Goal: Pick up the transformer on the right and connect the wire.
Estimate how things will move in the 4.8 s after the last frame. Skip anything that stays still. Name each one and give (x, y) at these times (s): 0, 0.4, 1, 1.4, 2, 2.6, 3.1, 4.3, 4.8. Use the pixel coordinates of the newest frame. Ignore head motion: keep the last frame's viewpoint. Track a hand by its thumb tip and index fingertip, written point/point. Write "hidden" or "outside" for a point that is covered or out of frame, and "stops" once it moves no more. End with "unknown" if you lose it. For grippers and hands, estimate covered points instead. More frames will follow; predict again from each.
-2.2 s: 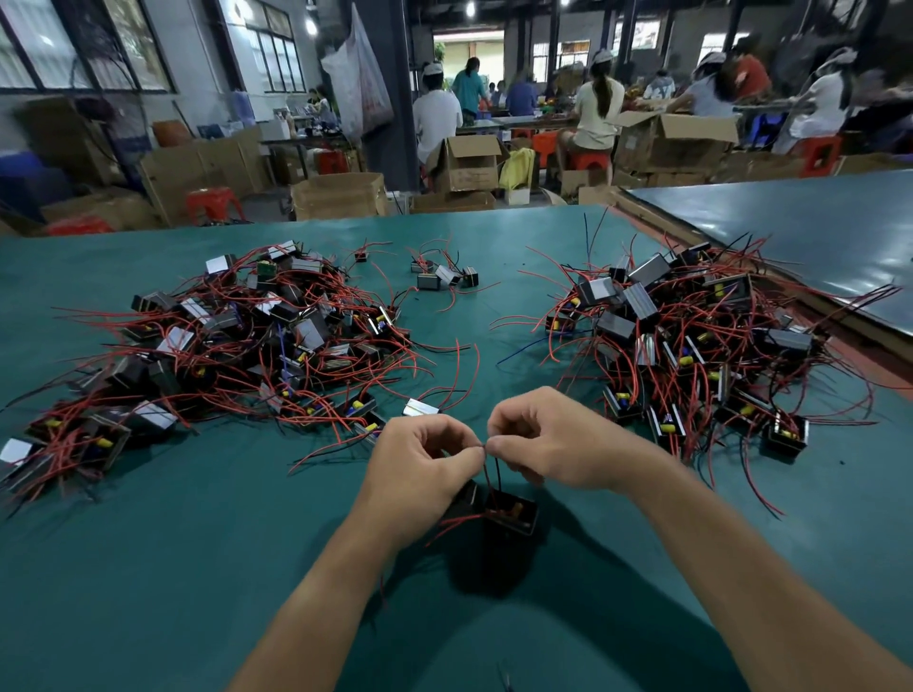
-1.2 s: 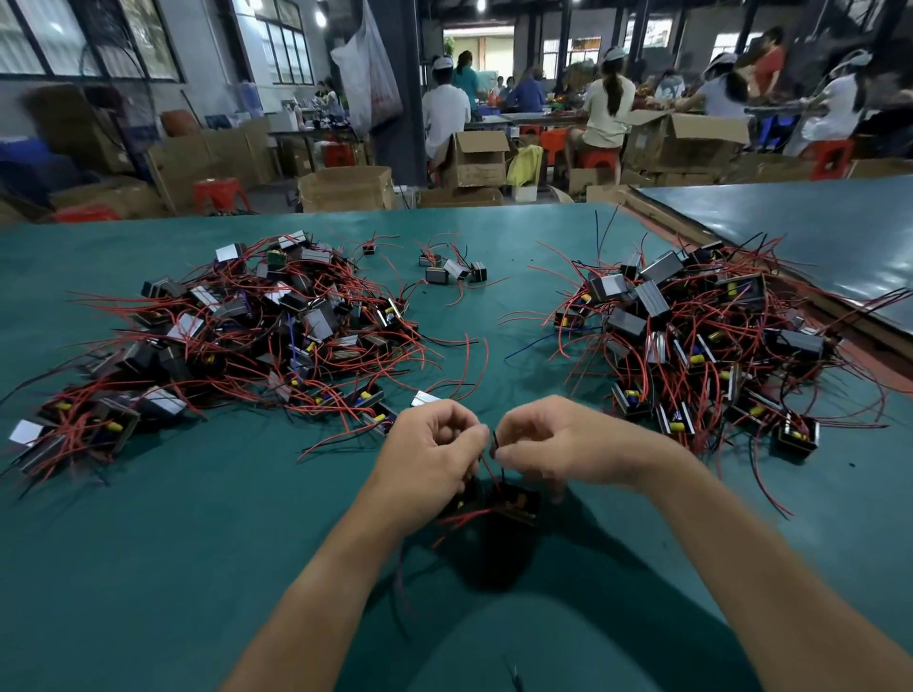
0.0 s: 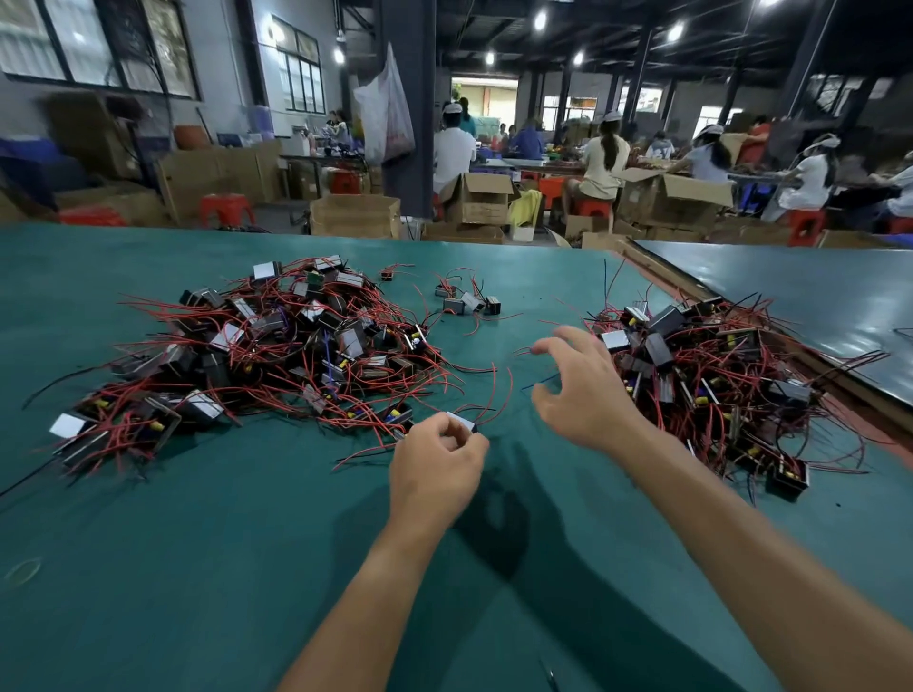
black transformer with red wires: (461, 424) (461, 424) (461, 424) (452, 448) (506, 483) (506, 518) (493, 494) (489, 510) (496, 508)
black transformer with red wires: hidden (409, 431) hidden hidden (480, 461) (469, 464) (465, 458) hidden hidden
pile of transformers with red wires: (702, 385) (701, 380) (722, 389) stops
left hand: (475, 439)/(473, 448) (487, 454)/(485, 462) (455, 439)/(429, 405) (444, 462)/(444, 440) (488, 489)/(491, 413) (446, 454)/(458, 398) (443, 465)/(445, 447) (463, 440)/(479, 426) (486, 424)/(491, 457)
right hand: (538, 386)/(532, 349) (580, 395)/(584, 367) (474, 397)/(493, 392) (450, 457)/(428, 424) (544, 426)/(542, 437) (483, 498)/(486, 498) (462, 506)/(459, 498) (486, 461)/(494, 453) (493, 449)/(489, 439)

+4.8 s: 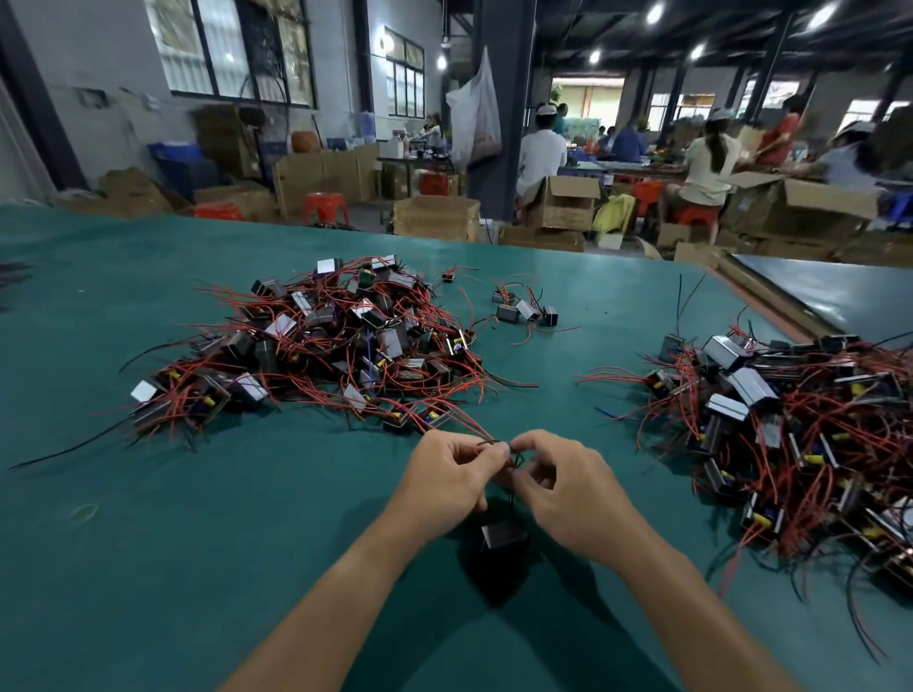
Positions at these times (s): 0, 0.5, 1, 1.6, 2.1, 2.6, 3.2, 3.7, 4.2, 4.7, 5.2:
black transformer with red wires: (504, 535) (515, 531) (530, 530) (528, 546) (529, 545) (549, 572) (533, 572) stops
black transformer with red wires: hidden (508, 499) (507, 487) (490, 535) (497, 520) (492, 511) (484, 539) (475, 543) (477, 539) stops
left hand: (503, 444)/(503, 480) (480, 422)/(491, 472) (507, 446)/(499, 440) (504, 480)/(508, 447) (508, 450)/(519, 461) (504, 460)/(508, 468) (517, 472)/(520, 464) (523, 487)/(520, 483) (526, 489)/(518, 489) (524, 485)/(520, 484) (515, 473)/(513, 477)
right hand: (508, 471)/(505, 459) (525, 453)/(541, 471) (523, 462)/(541, 489) (514, 469)/(519, 472) (509, 469)/(501, 480) (516, 467)/(521, 466) (521, 462)/(523, 465) (527, 463)/(529, 470) (524, 466)/(529, 485) stops

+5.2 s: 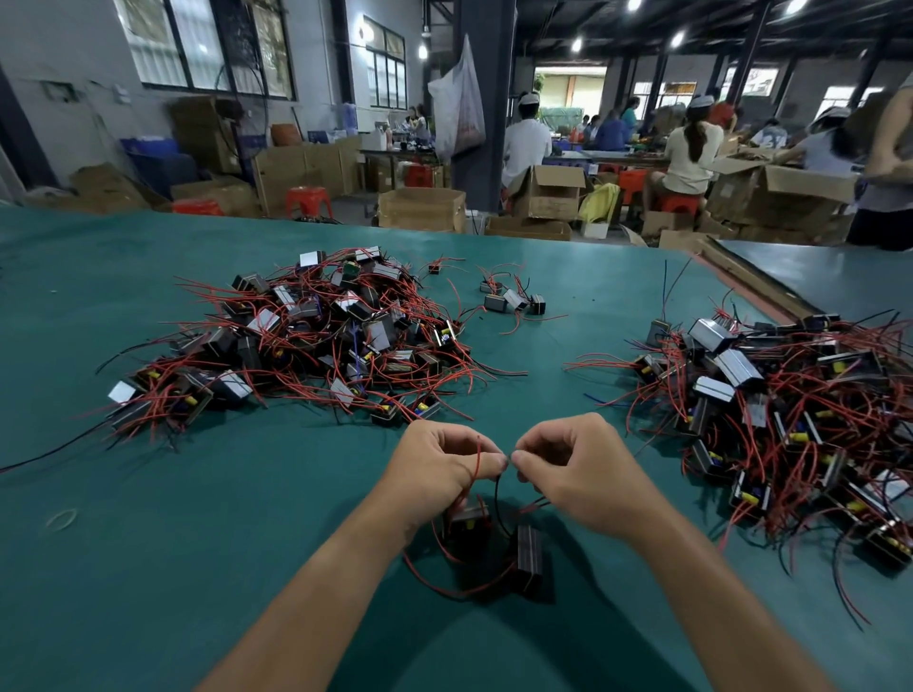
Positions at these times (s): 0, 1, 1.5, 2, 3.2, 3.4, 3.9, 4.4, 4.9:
black transformer with red wires: (528, 556) (526, 561) (527, 560) (517, 559) (511, 561) (513, 559) (511, 560) (512, 538) (513, 517)
left hand: (506, 461)/(504, 465) (517, 483)/(515, 481) (508, 474)/(505, 473) (508, 470)/(508, 472) (526, 483)/(527, 484) (515, 463)/(515, 464) (526, 476)/(527, 477) (486, 442)/(492, 446) (471, 424)/(482, 420)
right hand: (511, 455)/(515, 473) (511, 472)/(526, 484) (512, 463)/(506, 468) (508, 464)/(507, 473) (533, 484)/(539, 486) (514, 457)/(523, 475) (526, 473)/(531, 483) (452, 530)/(480, 549) (515, 458)/(505, 466)

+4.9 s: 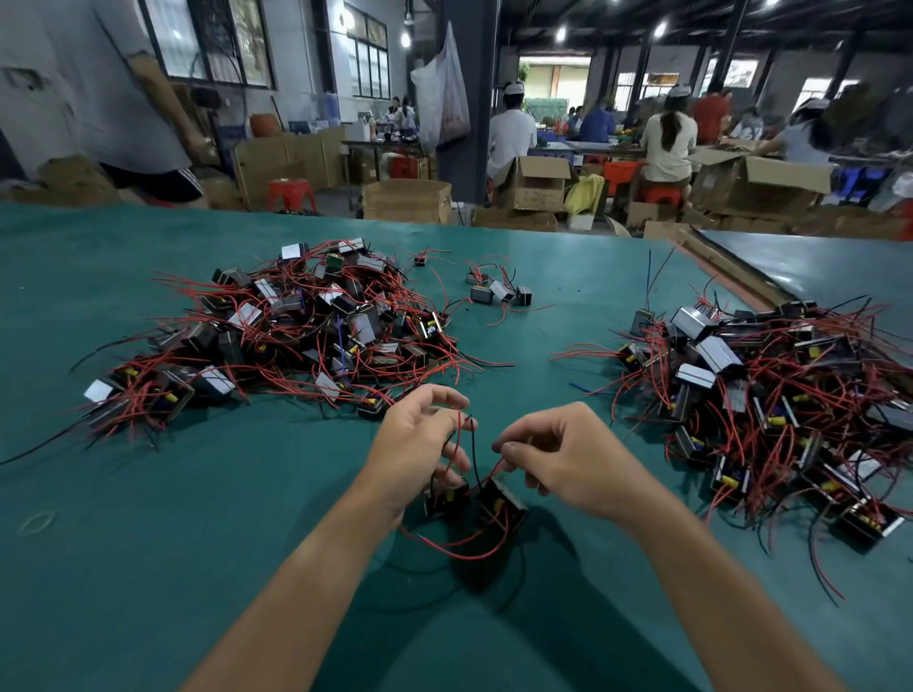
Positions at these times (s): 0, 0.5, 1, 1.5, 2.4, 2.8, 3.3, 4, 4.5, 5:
left hand: (458, 415)/(470, 410) (491, 433)/(500, 449) (496, 441)/(492, 467) (493, 443)/(489, 476) (495, 451)/(496, 470) (491, 453)/(480, 488) (501, 450)/(491, 478) (506, 470)/(511, 479) (507, 465)/(515, 472) (506, 466)/(514, 472)
right hand: (503, 447)/(492, 456) (511, 428)/(505, 437) (499, 443)/(504, 449) (503, 441)/(505, 446) (502, 443)/(507, 449) (504, 447)/(507, 452) (506, 445)/(507, 445) (510, 460)/(520, 474) stops

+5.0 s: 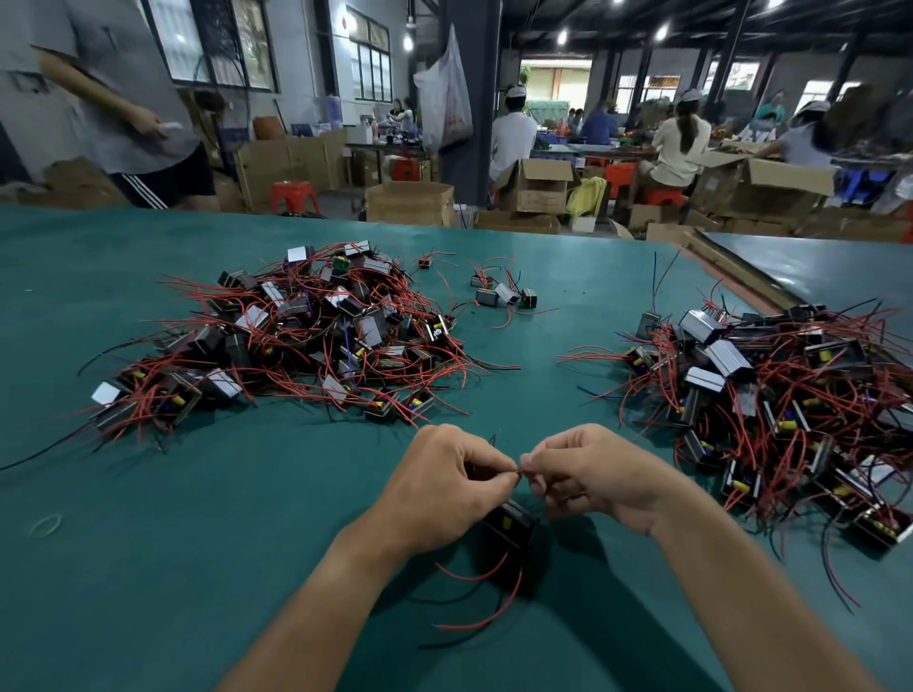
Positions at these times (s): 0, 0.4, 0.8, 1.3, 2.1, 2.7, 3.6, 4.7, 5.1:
black transformer with red wires: (509, 524) (512, 519) (515, 526) (519, 529) (516, 555) (512, 534) (521, 557) (520, 509) (519, 513)
black transformer with red wires: hidden hidden hidden hidden (449, 539) (449, 540) (450, 541) (472, 520) hidden
left hand: (514, 472)/(523, 477) (516, 461)/(517, 474) (515, 466)/(517, 481) (526, 473)/(531, 483) (508, 464)/(513, 474) (520, 462)/(518, 476) (519, 471)/(520, 484) (510, 453)/(517, 469) (521, 465)/(527, 475)
right hand: (512, 462)/(522, 481) (515, 452)/(522, 456) (520, 472)/(530, 480) (527, 479)/(543, 491) (509, 453)/(514, 463) (527, 469)/(535, 476) (517, 467)/(535, 474) (516, 448)/(527, 462) (516, 453)/(522, 465)

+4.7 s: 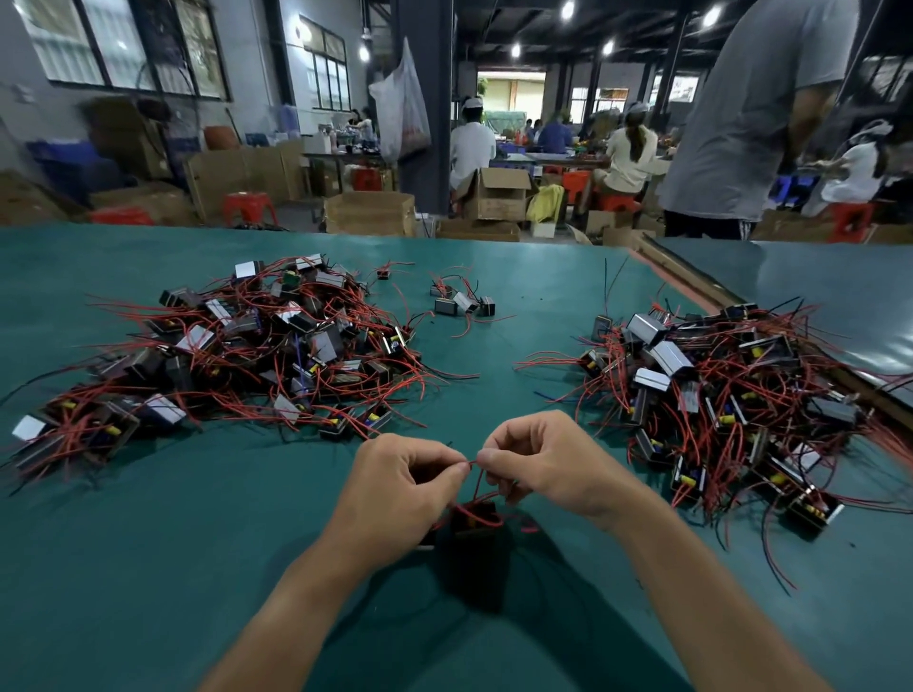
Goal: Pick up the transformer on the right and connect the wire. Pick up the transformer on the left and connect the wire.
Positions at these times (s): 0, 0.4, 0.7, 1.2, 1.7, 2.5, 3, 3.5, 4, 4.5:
black transformer with red wires: (475, 521) (475, 525) (475, 530) (470, 549) (473, 549) (764, 260) (774, 314) stops
black transformer with red wires: (429, 535) hidden hidden hidden hidden (815, 313) hidden hidden hidden hidden
black transformer with red wires: (335, 427) (335, 427) (335, 427) (335, 427) (335, 427) (335, 427) (335, 427) (375, 439) (417, 453) (461, 467)
black transformer with red wires: (375, 418) (375, 418) (375, 418) (375, 418) (375, 418) (375, 418) (375, 418) (375, 418) (372, 415) (503, 470)
left hand: (466, 464)/(473, 480) (477, 475)/(483, 485) (476, 480)/(479, 491) (484, 478)/(489, 464) (483, 478)/(485, 475) (452, 453)/(453, 428) (451, 457)/(437, 431) (359, 393)/(288, 323) (379, 411)/(346, 367) (487, 471)/(484, 418)
right hand: (472, 458)/(483, 472) (472, 463)/(477, 475) (476, 467)/(484, 483) (484, 475)/(495, 484) (492, 469)/(500, 487) (669, 361)/(648, 373) (536, 439)/(534, 452) (501, 460)/(496, 467) (487, 462)/(486, 472) (474, 488)/(466, 431)

